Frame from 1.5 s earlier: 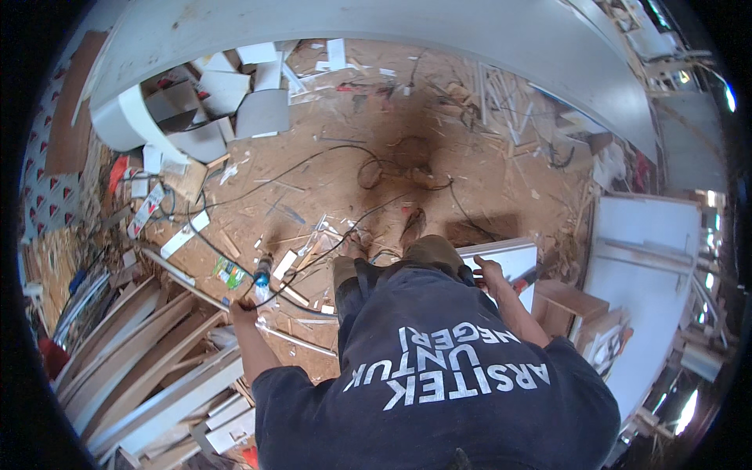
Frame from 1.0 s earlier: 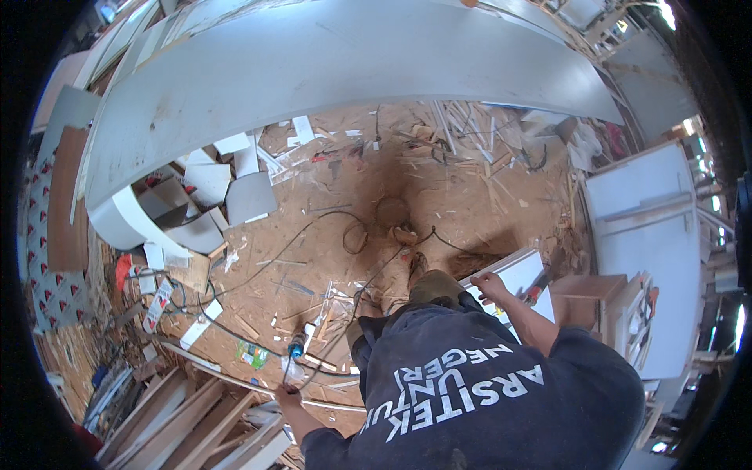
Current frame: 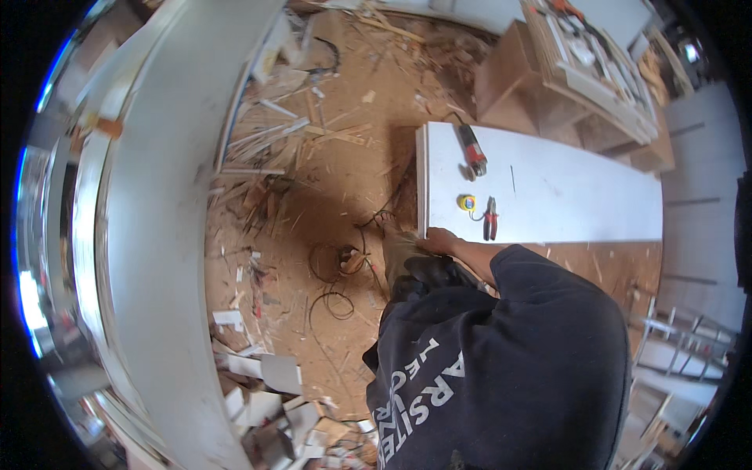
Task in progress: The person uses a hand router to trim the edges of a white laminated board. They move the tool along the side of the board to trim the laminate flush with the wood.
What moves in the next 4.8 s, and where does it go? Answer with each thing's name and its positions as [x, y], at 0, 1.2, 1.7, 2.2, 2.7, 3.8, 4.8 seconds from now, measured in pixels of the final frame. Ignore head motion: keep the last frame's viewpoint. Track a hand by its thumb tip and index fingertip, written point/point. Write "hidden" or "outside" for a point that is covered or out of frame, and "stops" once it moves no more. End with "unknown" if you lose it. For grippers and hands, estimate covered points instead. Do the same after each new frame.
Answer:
red and black angle grinder: [471, 149] [390, 158] [281, 49] outside outside outside outside
left hand: [368, 372]/[369, 375] [360, 225]/[333, 194] [306, 76]/[284, 60] [314, 23]/[310, 25] outside [241, 46]/[229, 59] [235, 60]/[216, 79]
right hand: [417, 243]/[432, 240] [390, 161]/[382, 171] [307, 71]/[299, 76] outside outside outside outside

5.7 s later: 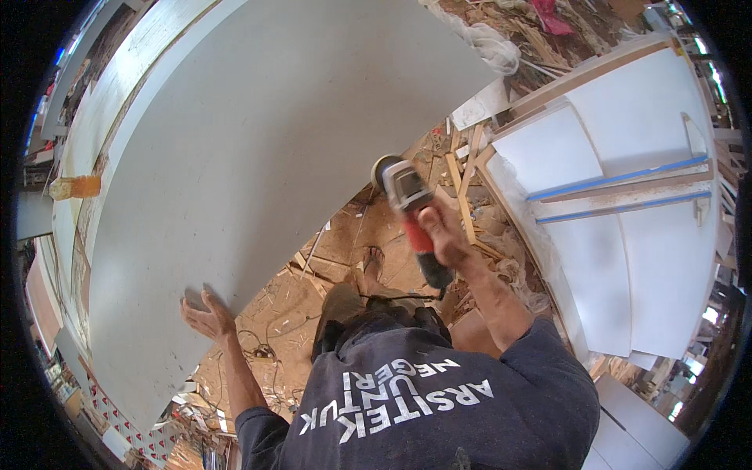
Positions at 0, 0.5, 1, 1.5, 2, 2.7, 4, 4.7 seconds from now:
red and black angle grinder: [412, 221] [440, 192] [515, 129] [494, 136] [525, 143] [451, 186] [534, 120] [365, 268]
left hand: [206, 290]/[183, 297] [218, 271]/[192, 276] [311, 168]/[264, 181] [307, 171]/[263, 185] [391, 190]/[352, 169] [307, 185]/[263, 192] [293, 198]/[253, 201] [234, 306]/[207, 305]
right hand: [428, 209]/[414, 205] [456, 184]/[441, 186] [527, 115]/[508, 122] [506, 133]/[495, 136] [536, 127]/[516, 130] [460, 181]/[455, 180] [544, 106]/[525, 108] [365, 274]/[368, 259]

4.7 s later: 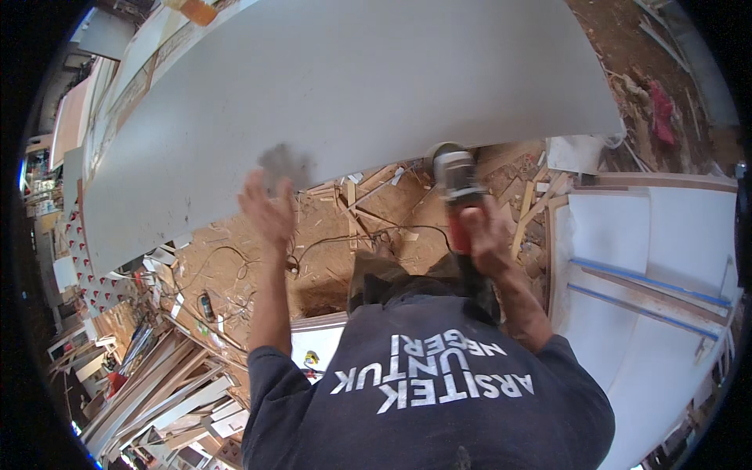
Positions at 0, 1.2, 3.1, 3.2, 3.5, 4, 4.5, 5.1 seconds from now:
red and black angle grinder: [462, 211] [386, 225] [584, 198] [571, 218] [422, 228] [227, 259] [316, 246] [318, 244]
left hand: [292, 184]/[261, 169] [248, 164]/[219, 162] [230, 188]/[209, 181] [244, 201]/[222, 189] [241, 244]/[222, 226] [184, 196]/[166, 193] [184, 198]/[165, 193] [196, 187]/[176, 188]
right hand: [464, 214]/[463, 208] [390, 223]/[401, 221] [608, 196]/[590, 187] [592, 209]/[575, 197] [439, 220]/[430, 206] [221, 263]/[240, 258] [317, 233]/[328, 222] [316, 236]/[327, 232]

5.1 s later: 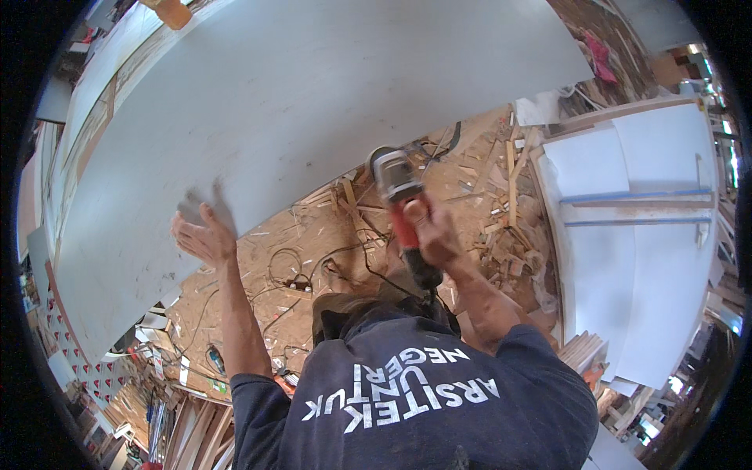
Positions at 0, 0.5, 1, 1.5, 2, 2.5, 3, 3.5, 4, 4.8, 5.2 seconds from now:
red and black angle grinder: [404, 214] [404, 206] [514, 162] [501, 163] [505, 180] [239, 295] [285, 281] [264, 289] [340, 247] [391, 209] [494, 168]
left hand: [207, 203]/[177, 213] [203, 205]/[173, 217] [202, 206]/[172, 218] [197, 211]/[170, 221] [207, 204]/[185, 207] [149, 255]/[133, 264] [152, 257]/[135, 263] [150, 257]/[134, 263] [177, 220]/[150, 221] [217, 189]/[190, 189] [218, 191]/[190, 191]
right hand: [409, 201]/[405, 202] [412, 204]/[415, 201] [528, 143]/[508, 144] [515, 147]/[496, 152] [524, 162]/[505, 158] [234, 302]/[253, 291] [281, 265]/[285, 263] [255, 285]/[275, 277] [341, 238]/[346, 228] [400, 206]/[399, 206] [512, 148]/[491, 149]

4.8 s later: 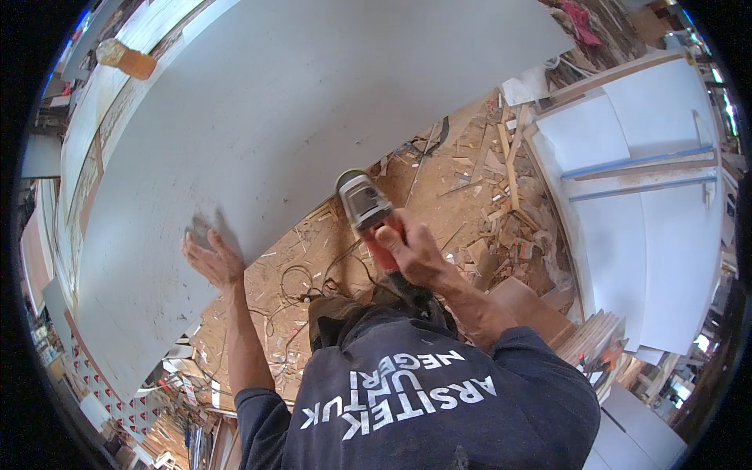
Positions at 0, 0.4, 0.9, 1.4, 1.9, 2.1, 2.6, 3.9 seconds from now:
red and black angle grinder: [375, 229] [477, 169] [462, 179] [498, 192] [340, 290] [283, 328] [227, 359] [195, 371]
left hand: [212, 230]/[187, 234] [213, 233]/[187, 236] [209, 233]/[187, 234] [245, 273]/[210, 267] [201, 332]/[173, 336] [198, 337]/[170, 335] [175, 349]/[159, 346] [143, 337]/[133, 336]
right hand: [381, 227]/[385, 223] [492, 146]/[472, 149] [474, 160]/[457, 162] [516, 174]/[497, 168] [343, 281]/[338, 267] [275, 323]/[279, 304] [216, 357]/[225, 344] [189, 375]/[202, 362]

